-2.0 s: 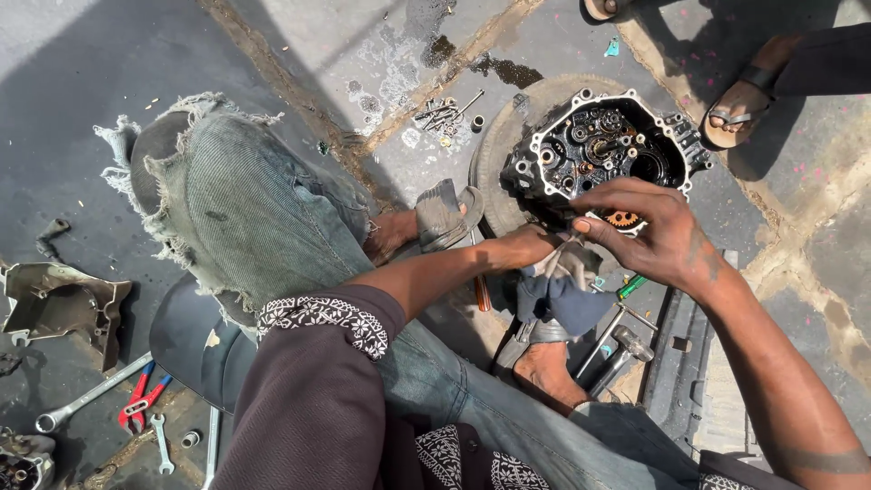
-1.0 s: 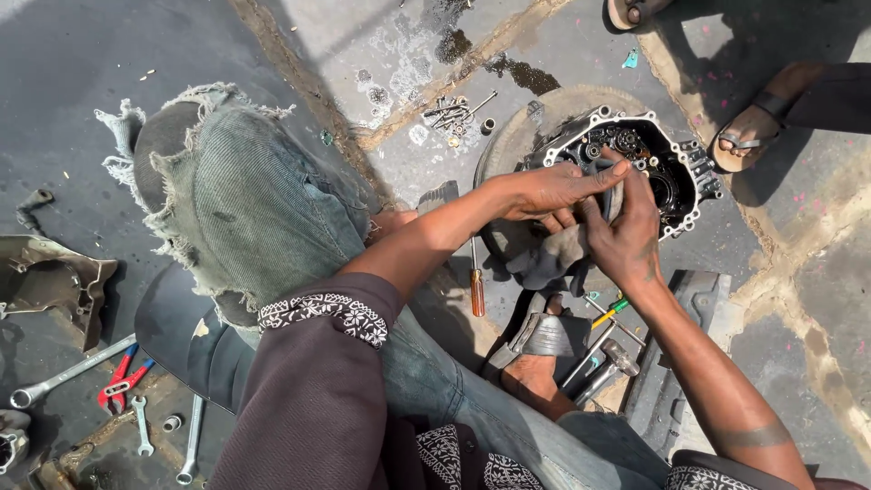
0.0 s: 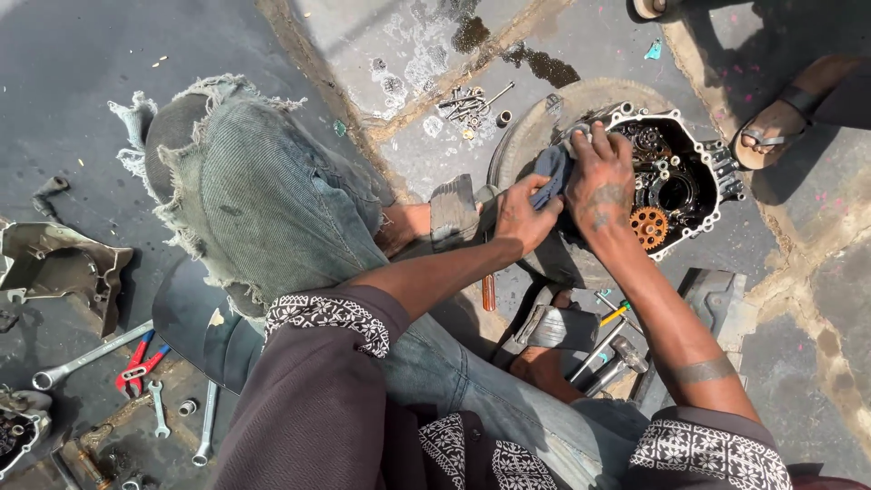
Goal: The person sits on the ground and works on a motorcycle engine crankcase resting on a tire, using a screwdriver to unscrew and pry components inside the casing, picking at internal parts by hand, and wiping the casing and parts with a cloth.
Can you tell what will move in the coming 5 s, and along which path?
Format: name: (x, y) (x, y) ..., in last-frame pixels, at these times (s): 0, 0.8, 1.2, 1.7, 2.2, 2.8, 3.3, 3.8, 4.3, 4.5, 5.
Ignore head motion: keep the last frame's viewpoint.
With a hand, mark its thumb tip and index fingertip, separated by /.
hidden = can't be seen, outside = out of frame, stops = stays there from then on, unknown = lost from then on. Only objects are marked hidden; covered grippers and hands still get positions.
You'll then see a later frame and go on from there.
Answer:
blue and beige cloth rag: (554, 174) (615, 221) (605, 197) (590, 178) (594, 176) (581, 190) (630, 229) (636, 260) (606, 225) (636, 239) (721, 266)
left hand: (562, 199)/(554, 183) (591, 218)/(591, 202) (566, 196)/(552, 179) (570, 160)/(582, 141) (567, 167)/(579, 141) (564, 173)/(578, 145) (554, 169)/(571, 139) (557, 170)/(574, 138) (557, 173)/(579, 139) stops
right hand: (591, 155)/(588, 127) (628, 210)/(614, 190) (600, 170)/(606, 153) (576, 165)/(580, 157) (581, 155)/(588, 152) (578, 181)/(581, 174) (617, 246)/(610, 233) (630, 267)/(633, 252) (605, 243)/(598, 225) (629, 268)/(622, 249) (715, 270)/(718, 257)

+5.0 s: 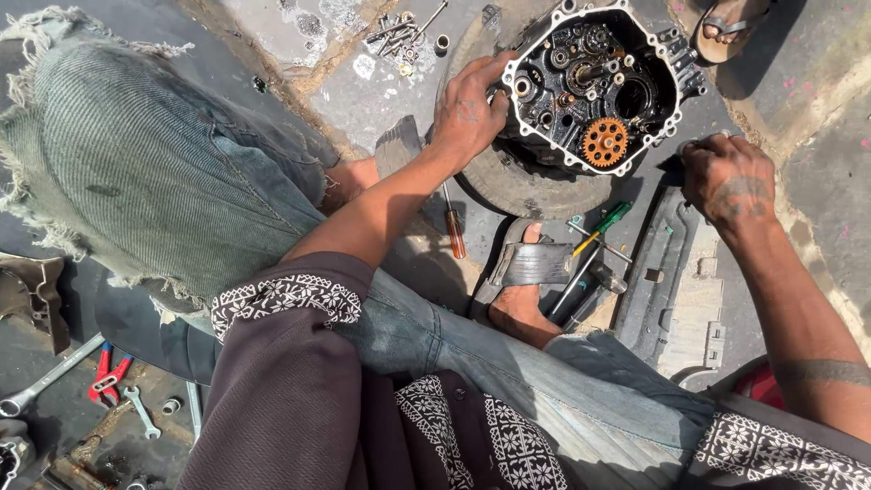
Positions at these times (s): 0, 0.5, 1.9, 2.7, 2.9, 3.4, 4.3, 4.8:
blue and beige cloth rag: (680, 166) (622, 163) (631, 7) (669, 56) (684, 95) (722, 193) (636, 280) (525, 239)
left hand: (496, 98)/(513, 53) (495, 97)/(509, 52) (505, 98)/(518, 53) (508, 100)/(520, 56) (505, 101)/(519, 55) (500, 97)/(515, 53) (498, 103)/(498, 60) (536, 245)/(524, 202)
right hand: (675, 171)/(676, 157) (613, 172)/(616, 159) (575, 35)/(551, 22) (677, 47)/(662, 41) (702, 94)/(686, 81) (714, 164)/(710, 151) (615, 252)/(592, 247) (612, 211)/(609, 207)

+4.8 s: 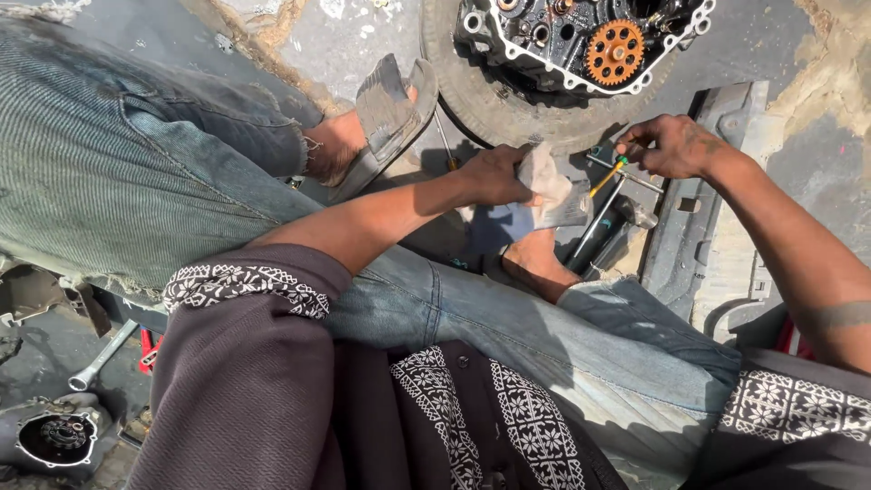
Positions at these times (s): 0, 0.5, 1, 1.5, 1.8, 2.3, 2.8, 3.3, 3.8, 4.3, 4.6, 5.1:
blue and beige cloth rag: (528, 197) (523, 218) (430, 136) (467, 164) (541, 196) (602, 157) (592, 153) (535, 182) (529, 175) stops
green-handled screwdriver with yellow shaft: (619, 165) (619, 165) (619, 165) (619, 165) (634, 145) outside hidden hidden outside outside outside outside
left hand: (540, 201)/(525, 159) (520, 237)/(518, 200) (482, 182)/(498, 143) (496, 183)/(511, 151) (566, 205)/(562, 162) (607, 171)/(600, 131) (601, 154)/(601, 116) (521, 194)/(539, 156) (511, 173)/(536, 146) (521, 178)/(535, 147) (515, 173)/(534, 146) (522, 169)/(534, 145)
right hand: (619, 157)/(617, 154) (594, 181)/(608, 205) (612, 175)/(615, 165) (608, 188)/(603, 187) (643, 159)/(639, 165) (696, 72)/(693, 75) (631, 114)/(623, 116) (622, 85)/(623, 69) (602, 89)/(608, 82) (598, 87)/(608, 83) (600, 73)/(608, 71) (603, 56)/(609, 58)

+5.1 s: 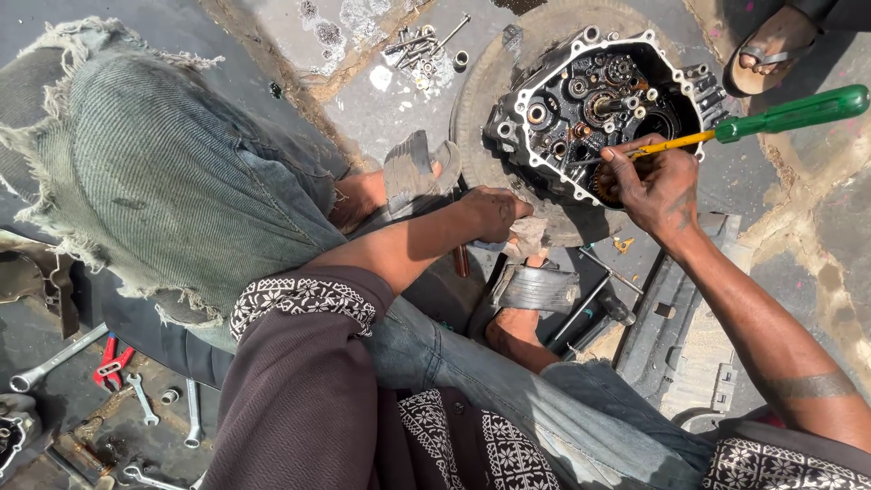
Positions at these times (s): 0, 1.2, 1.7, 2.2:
blue and beige cloth rag: (521, 240) (517, 241) (811, 360) hidden
green-handled screwdriver with yellow shaft: (719, 132) (737, 112) (748, 95) (746, 79)
left hand: (514, 233)/(528, 211) (512, 246)/(527, 216) (759, 384)/(764, 263) unknown
right hand: (608, 154)/(612, 156) (619, 125)/(625, 130) (626, 115)/(631, 122) (622, 103)/(627, 111)

